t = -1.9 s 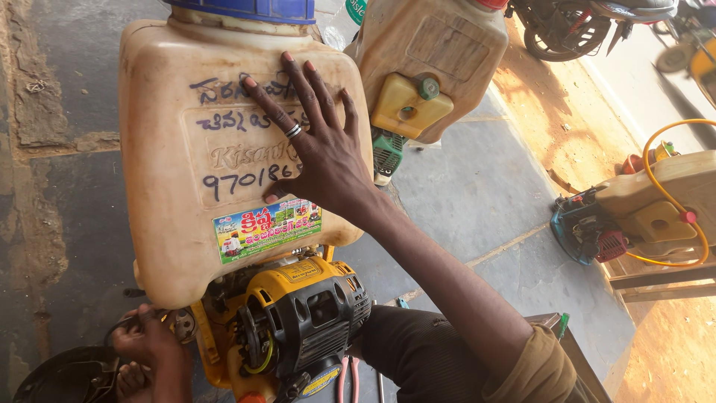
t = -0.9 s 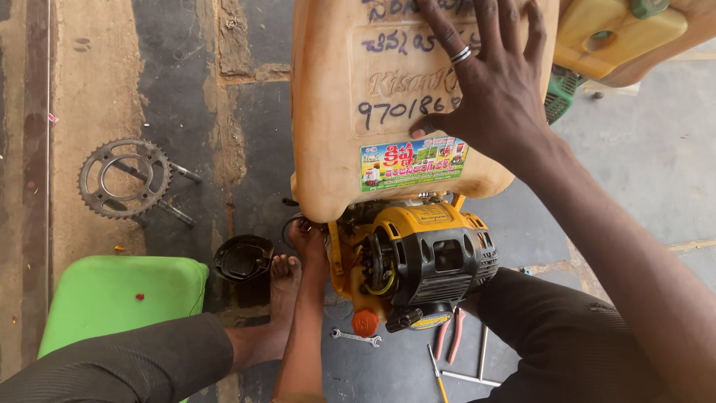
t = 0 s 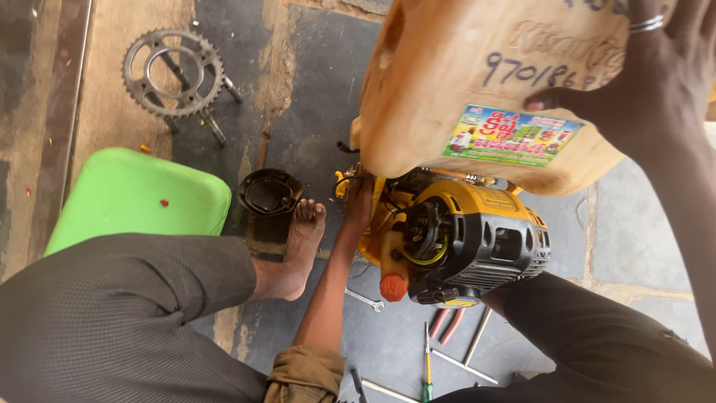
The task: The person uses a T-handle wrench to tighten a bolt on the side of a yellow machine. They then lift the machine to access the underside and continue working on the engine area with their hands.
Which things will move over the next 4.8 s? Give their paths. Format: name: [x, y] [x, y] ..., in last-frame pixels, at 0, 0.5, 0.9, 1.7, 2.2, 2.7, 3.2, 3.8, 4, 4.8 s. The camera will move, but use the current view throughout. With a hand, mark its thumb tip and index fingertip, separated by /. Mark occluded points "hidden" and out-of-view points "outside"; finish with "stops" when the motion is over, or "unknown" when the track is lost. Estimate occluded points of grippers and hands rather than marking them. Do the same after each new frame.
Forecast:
yellow backpack sprayer with beige tank: [494, 132] [505, 132] [508, 131] [502, 131] [498, 131] [495, 131] [494, 134] [514, 136] [522, 137] [540, 135]
left hand: [371, 165]/[383, 176] [383, 174]/[384, 160] [381, 183]/[382, 184] [423, 190]/[415, 195] [459, 239]/[453, 220] [422, 223]/[408, 199] outside [415, 215]/[415, 220] [411, 213]/[410, 213] [429, 220]/[422, 213]
right hand: [543, 107]/outside [550, 108]/[597, 28] [557, 104]/[582, 46] [550, 102]/[585, 22] [542, 101]/outside [537, 101]/outside [533, 102]/outside [553, 104]/[563, 78] [551, 105]/[553, 95] [557, 100]/[565, 88]

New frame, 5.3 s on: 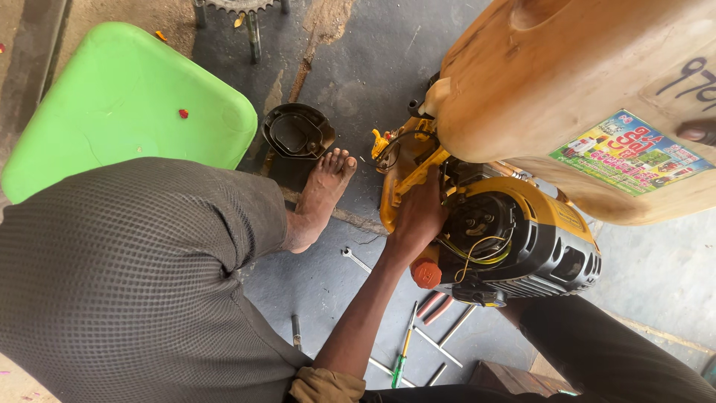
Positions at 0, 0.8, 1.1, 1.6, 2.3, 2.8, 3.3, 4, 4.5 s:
yellow backpack sprayer with beige tank: [587, 150] [563, 151] [556, 146] [563, 153] [533, 162] [532, 169] [558, 163] stops
left hand: [445, 205]/[438, 179] [430, 196]/[435, 185] [417, 209]/[429, 197] [415, 201]/[415, 198] [408, 210]/[416, 202] [408, 214]/[416, 209] [408, 211]/[416, 205] [414, 209]/[419, 211] [417, 204]/[418, 207]
right hand: [622, 118]/[626, 112] [614, 125]/[612, 126] [623, 126]/[656, 109] [630, 145]/outside [630, 140]/[694, 103] [643, 149]/outside [640, 137]/outside [642, 136]/outside [646, 142]/outside

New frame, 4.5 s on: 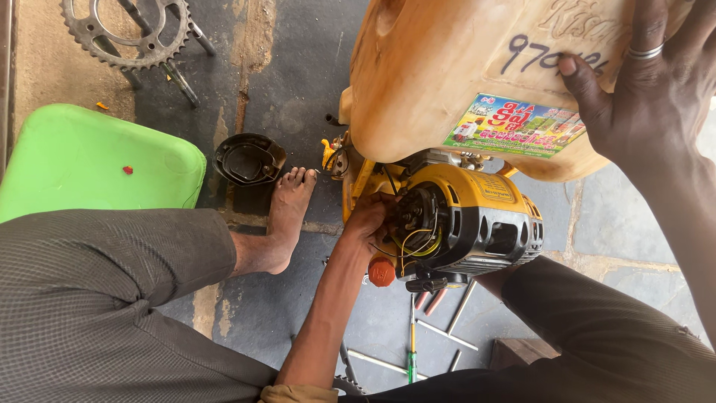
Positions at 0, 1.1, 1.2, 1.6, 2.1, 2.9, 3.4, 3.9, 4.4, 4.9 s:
left hand: [396, 198]/[398, 201] [394, 204]/[403, 198] [391, 205]/[402, 196] [399, 195]/[403, 196] [393, 199]/[399, 199] [396, 192]/[388, 191] [389, 198]/[399, 178] [390, 212]/[396, 184] [390, 216]/[397, 202] [395, 223]/[399, 218]
right hand: [579, 85]/outside [583, 84]/[653, 1] [585, 82]/outside [586, 81]/outside [591, 81]/outside [591, 85]/[658, 3] [582, 77]/outside [574, 76]/outside [569, 74]/outside [580, 81]/[627, 8]

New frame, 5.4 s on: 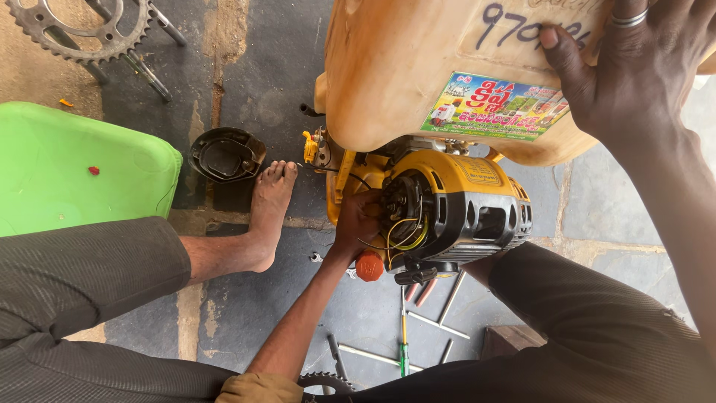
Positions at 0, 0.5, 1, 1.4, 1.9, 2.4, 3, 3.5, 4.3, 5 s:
yellow backpack sprayer with beige tank: [481, 107] [481, 106] [476, 110] [472, 113] [471, 113] [475, 110] [481, 107] [483, 119] stops
left hand: [390, 216]/[396, 199] [390, 211]/[397, 200] [389, 208]/[396, 200] [382, 209]/[390, 202] [386, 211]/[393, 204] [391, 213]/[395, 197] [393, 211]/[399, 199] [397, 218]/[404, 210] [392, 227]/[390, 213] [385, 223]/[387, 220]
right hand: [572, 60]/outside [569, 62]/outside [538, 48]/outside [528, 52]/outside [536, 54]/outside [541, 49]/outside [565, 49]/outside [586, 84]/outside [565, 86]/outside [565, 83]/outside

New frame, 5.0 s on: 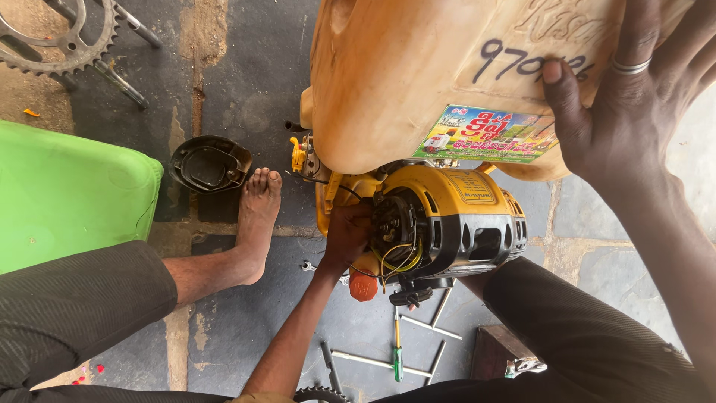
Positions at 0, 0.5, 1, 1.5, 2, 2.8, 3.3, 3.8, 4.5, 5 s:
yellow backpack sprayer with beige tank: [472, 130] [475, 128] [474, 131] [475, 153] [473, 176] [477, 170] [462, 153] [430, 122] [407, 84] [391, 72]
left hand: [377, 226]/[379, 223] [383, 227]/[389, 218] [378, 230]/[382, 216] [380, 261]/[382, 241] [355, 266]/[356, 243] [353, 262]/[359, 249] [368, 224]/[374, 216] [351, 180]/[364, 186] [353, 145]/[364, 147] [339, 130]/[352, 135]
right hand: [560, 91]/[642, 3] [569, 95]/[652, 8] [568, 99]/[660, 14] [563, 152]/[683, 72] [573, 225]/[593, 196] [573, 209]/[611, 174] [532, 146]/[654, 59] [495, 255]/[516, 190] [313, 268]/[312, 264] [307, 229]/[327, 209]

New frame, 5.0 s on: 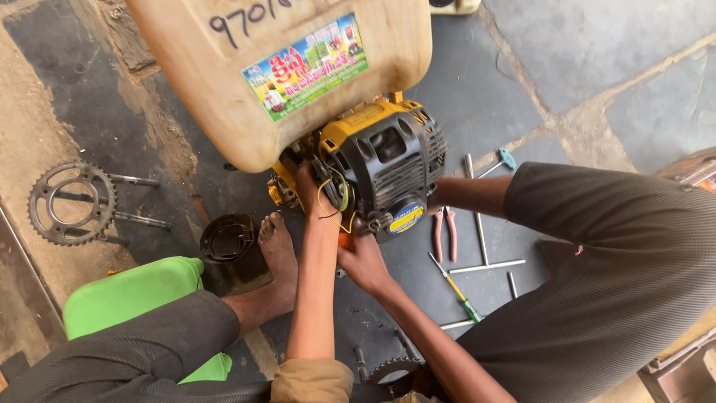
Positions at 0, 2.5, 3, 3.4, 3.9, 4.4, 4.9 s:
yellow backpack sprayer with beige tank: [313, 90] [381, 161] [378, 166] [378, 168] [381, 164] [383, 158] [387, 160]
right hand: [329, 244]/[339, 221] [322, 198]/[340, 180] [322, 200]/[341, 178] [311, 204]/[337, 176] [323, 205]/[338, 178] [330, 200]/[345, 176] [332, 205]/[352, 178]

